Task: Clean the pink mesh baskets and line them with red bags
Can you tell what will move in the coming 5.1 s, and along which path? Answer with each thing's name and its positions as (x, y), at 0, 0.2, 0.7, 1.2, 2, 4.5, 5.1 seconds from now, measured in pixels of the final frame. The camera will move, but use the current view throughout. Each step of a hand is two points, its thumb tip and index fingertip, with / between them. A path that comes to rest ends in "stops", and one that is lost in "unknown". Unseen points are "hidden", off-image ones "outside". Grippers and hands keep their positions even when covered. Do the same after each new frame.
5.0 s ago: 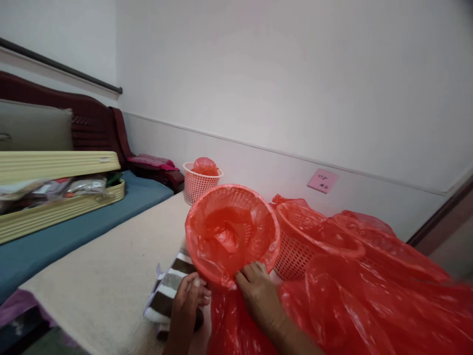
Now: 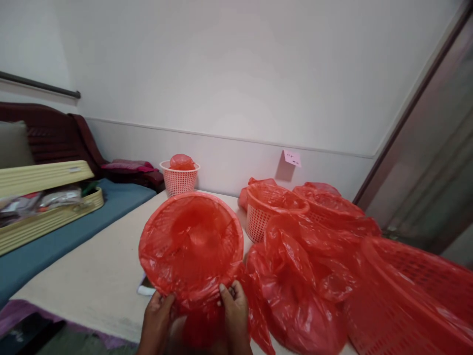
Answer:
pink mesh basket: (191, 248) (189, 245) (191, 247) (195, 251) (199, 251) (225, 231) (195, 209)
red plastic liner bag: (191, 248) (187, 246) (188, 248) (199, 252) (199, 255) (198, 257) (214, 251)
left hand: (180, 292)/(173, 285) (178, 289)/(172, 284) (181, 293)/(174, 288) (184, 294)/(179, 292) (184, 295)/(176, 292) (175, 259)/(174, 254) (204, 273)/(199, 260)
right hand: (222, 283)/(227, 293) (218, 281)/(222, 289) (222, 284)/(226, 291) (222, 286)/(223, 289) (229, 281)/(232, 277) (214, 289)/(210, 292) (200, 278)/(204, 264)

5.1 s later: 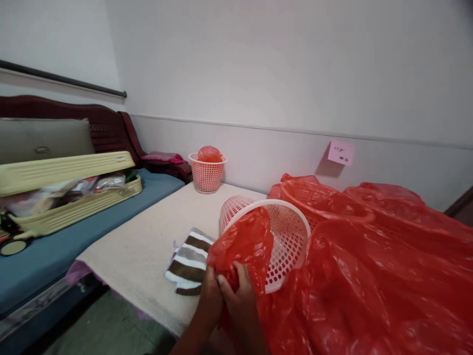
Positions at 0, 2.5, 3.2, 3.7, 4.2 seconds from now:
red plastic liner bag: (240, 251) hidden (166, 246) (195, 248) (210, 261)

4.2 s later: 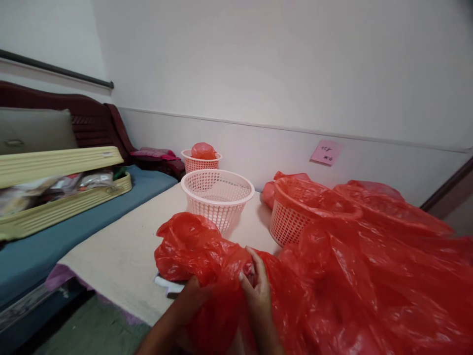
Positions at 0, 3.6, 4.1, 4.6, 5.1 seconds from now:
red plastic liner bag: (203, 261) (164, 267) (185, 265) (210, 261) (207, 274)
right hand: (240, 270)/(247, 250) (179, 332)/(174, 331) (220, 276)/(213, 273) (218, 286)/(219, 267) (226, 283)/(221, 270)

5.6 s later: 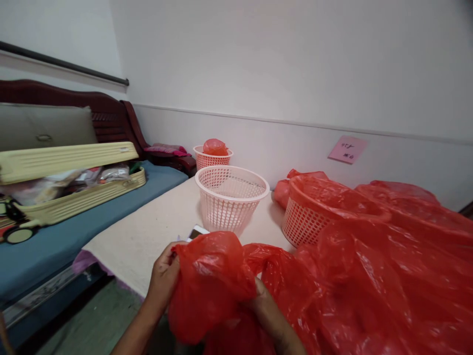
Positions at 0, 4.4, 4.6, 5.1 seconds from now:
red plastic liner bag: (211, 281) (248, 270) (251, 272) (248, 268)
crumpled red plastic bag: (277, 281) (279, 261) (286, 261) (281, 266)
left hand: (187, 250)/(187, 244) (244, 274)/(246, 262) (248, 276)/(256, 273) (255, 277)/(247, 254)
right hand: (235, 289)/(231, 277) (269, 273)/(273, 258) (261, 267)/(265, 249) (259, 270)/(261, 251)

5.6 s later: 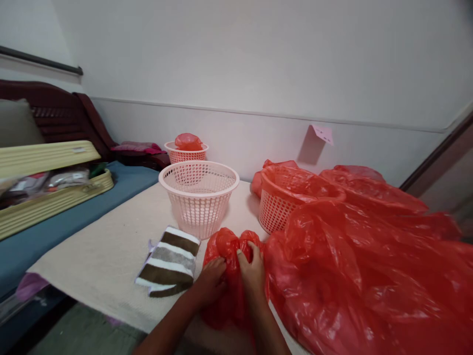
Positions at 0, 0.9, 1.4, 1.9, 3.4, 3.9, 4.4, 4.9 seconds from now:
crumpled red plastic bag: (254, 254) (255, 254) (256, 257) (258, 263) (259, 264) (257, 258) (254, 253) (255, 259)
left hand: (223, 283)/(233, 266) (219, 262)/(219, 252) (236, 262)/(231, 244) unknown
right hand: (238, 251)/(244, 243) (251, 253)/(251, 245) (242, 254)/(238, 249) (239, 257)/(236, 251) (236, 260)/(233, 255) (240, 257)/(237, 250) (241, 256)/(239, 252) (234, 258)/(230, 256)

